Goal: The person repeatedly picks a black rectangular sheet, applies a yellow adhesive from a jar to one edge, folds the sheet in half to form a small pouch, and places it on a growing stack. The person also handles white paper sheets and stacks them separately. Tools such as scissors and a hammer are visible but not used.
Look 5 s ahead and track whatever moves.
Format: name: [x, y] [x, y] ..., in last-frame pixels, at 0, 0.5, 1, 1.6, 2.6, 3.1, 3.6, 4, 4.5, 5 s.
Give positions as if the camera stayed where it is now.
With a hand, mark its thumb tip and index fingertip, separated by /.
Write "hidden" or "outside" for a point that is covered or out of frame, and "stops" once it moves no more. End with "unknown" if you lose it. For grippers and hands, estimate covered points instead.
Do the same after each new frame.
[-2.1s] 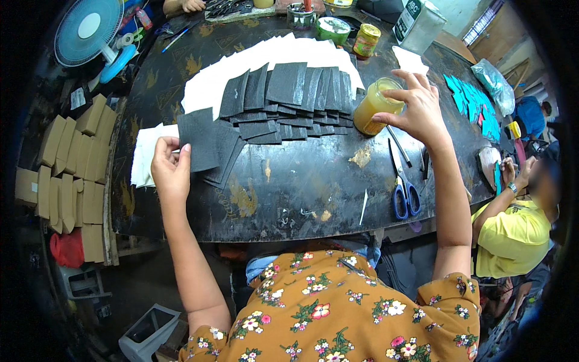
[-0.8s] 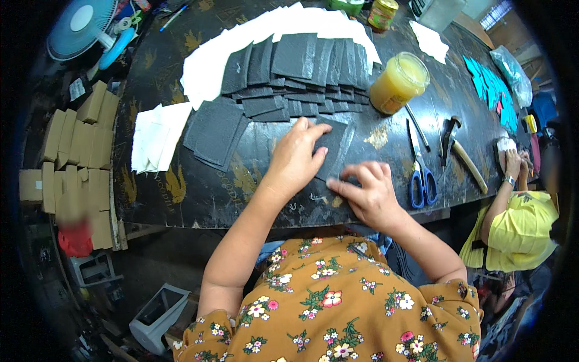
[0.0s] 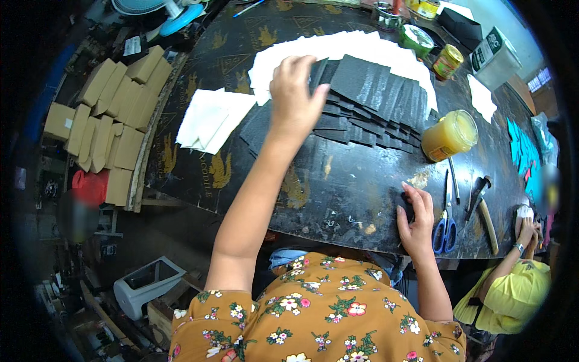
black rectangular sheet: [258, 129] [281, 132] [360, 166] [370, 176] [341, 74] [346, 79] stops
black rectangular sheet: hidden hidden [278, 137] [278, 137] [278, 137] [281, 138] [281, 143] [378, 180] [373, 178] [377, 177]
left hand: [321, 88]/[310, 61] [275, 137]/[263, 121] [349, 164]/[356, 143] [364, 178]/[370, 157] [338, 73]/[337, 55] [277, 134]/[257, 113] [273, 137]/[265, 123] [368, 176]/[374, 157] [368, 176]/[373, 158] [369, 170]/[375, 154]
right hand: [402, 210]/[405, 186] [455, 153]/[473, 130] [476, 139]/[491, 128] [400, 183]/[390, 161] [398, 205]/[406, 178] [400, 205]/[407, 177] [446, 144]/[463, 127] [460, 167]/[470, 157] [397, 195]/[387, 177] [390, 220]/[379, 210]

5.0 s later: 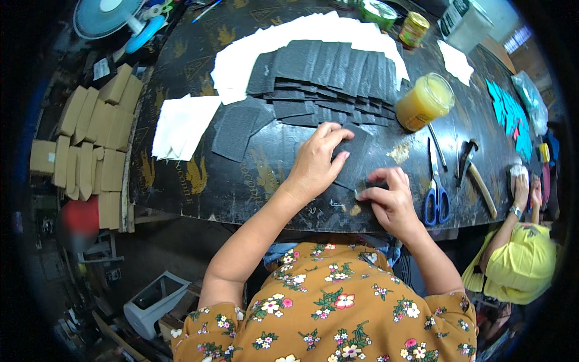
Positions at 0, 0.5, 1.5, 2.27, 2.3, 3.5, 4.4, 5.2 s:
black rectangular sheet: [353, 156] [285, 64] stops
black rectangular sheet: [235, 132] [235, 132] [241, 134] [350, 166] [350, 166] [349, 162] [268, 66] [268, 66]
black rectangular sheet: [262, 114] [262, 114] [262, 114] [262, 114] [262, 114] [262, 114] [251, 127] [359, 157]
left hand: [344, 151]/[348, 133] [285, 59]/[277, 40] [242, 132]/[229, 123] [345, 154]/[349, 141] [344, 155]/[348, 141] [346, 152]/[350, 138] [247, 121]/[229, 107] [350, 161]/[354, 139]
right hand: [376, 198]/[363, 190] [378, 189]/[373, 168] [432, 100]/[448, 92] [386, 165]/[375, 151] [384, 162]/[373, 149] [367, 200]/[352, 186] [377, 188]/[375, 162] [450, 107]/[466, 103]

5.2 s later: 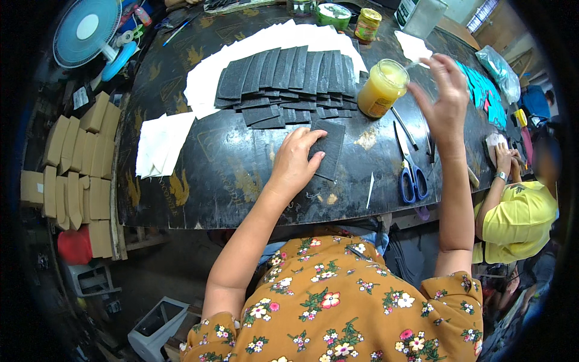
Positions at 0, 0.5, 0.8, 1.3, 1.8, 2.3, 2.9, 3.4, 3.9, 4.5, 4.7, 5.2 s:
black rectangular sheet: [327, 149] [327, 150] [327, 150] [326, 150] [330, 151] [298, 58] [297, 63] stops
glass jar of yellow adhesive: [383, 89] [383, 89] [383, 89] [383, 89] [383, 89] [383, 89] [387, 85] [385, 94] [385, 107] [381, 107] [380, 108] [385, 107]
yellow jar lid: hidden hidden hidden hidden hidden hidden hidden [411, 90] [398, 98] [389, 96] [389, 96] [394, 98]
left hand: [321, 155]/[322, 134] [321, 155]/[322, 134] [322, 155]/[322, 135] [321, 155]/[321, 134] [322, 155]/[323, 135] [292, 62]/[287, 41] [394, 113]/[370, 62] [393, 114]/[372, 76] [393, 133]/[382, 90] [394, 125]/[378, 96] [394, 130]/[383, 97] [398, 132]/[380, 96]
right hand: [406, 86]/[421, 80] [356, 146]/[342, 134] [351, 188]/[334, 178] [355, 176]/[337, 164] [356, 168]/[342, 157] [384, 163]/[387, 141] [396, 81]/[403, 63] [400, 97]/[416, 67] [379, 113]/[383, 66] [370, 98]/[383, 63] [371, 99]/[380, 60] [386, 118]/[390, 86]

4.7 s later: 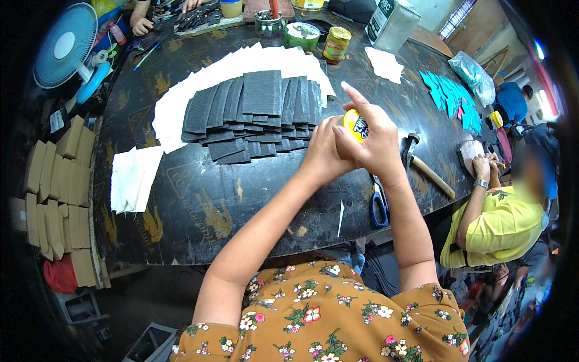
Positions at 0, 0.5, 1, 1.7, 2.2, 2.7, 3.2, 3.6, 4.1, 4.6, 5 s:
glass jar of yellow adhesive: [348, 134] [353, 135] [351, 135] [356, 136] [372, 78] [356, 60] stops
yellow jar lid: [356, 126] [361, 128] [359, 129] [363, 128] [384, 65] [365, 45] stops
left hand: [363, 155]/[351, 121] [367, 157]/[348, 121] [366, 161]/[348, 121] [362, 160]/[345, 116] [354, 151]/[342, 117] [345, 136]/[337, 111] [288, 111]/[275, 93] [290, 122]/[286, 108] [301, 126]/[297, 118] [301, 126]/[297, 118] [299, 126]/[292, 115]
right hand: [337, 128]/[347, 87] [354, 147]/[357, 113] [350, 148]/[365, 117] [346, 167]/[367, 98] [367, 78]/[396, 45] [358, 79]/[385, 61] [329, 234]/[319, 206] [337, 238]/[338, 208] [392, 264]/[414, 246] [380, 277]/[397, 261] [386, 257]/[403, 243]

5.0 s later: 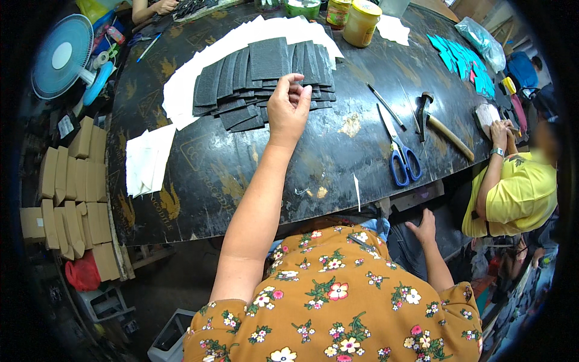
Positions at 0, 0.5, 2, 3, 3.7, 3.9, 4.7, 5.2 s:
right hand: [408, 225]/[424, 210] [408, 241]/[418, 238] [399, 251]/[408, 240] [392, 259]/[399, 248] [388, 267]/[397, 249] [388, 271]/[395, 249] [387, 269]/[400, 247] [412, 235]/[424, 224]

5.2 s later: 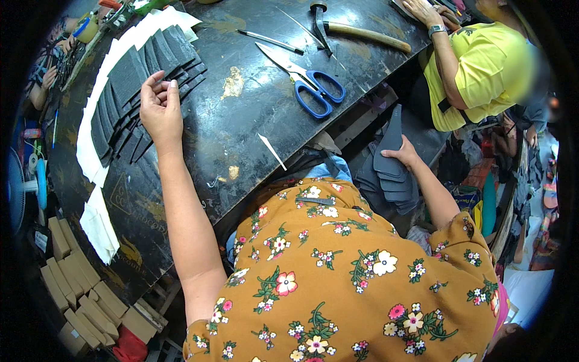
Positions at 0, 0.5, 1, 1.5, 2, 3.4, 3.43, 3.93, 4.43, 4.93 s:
stack of dark curved cut pieces: [390, 165] [391, 173] [387, 174] [395, 169] [399, 164] [404, 75] [394, 54] [267, 16] [259, 17] [259, 17]
right hand: [383, 154]/[392, 137] [388, 164]/[393, 153] [381, 177]/[398, 159] [390, 169]/[398, 150] [398, 164]/[403, 142] [417, 95]/[406, 44] [410, 71]/[397, 25] outside [381, 158]/[376, 135] [367, 210]/[370, 180]

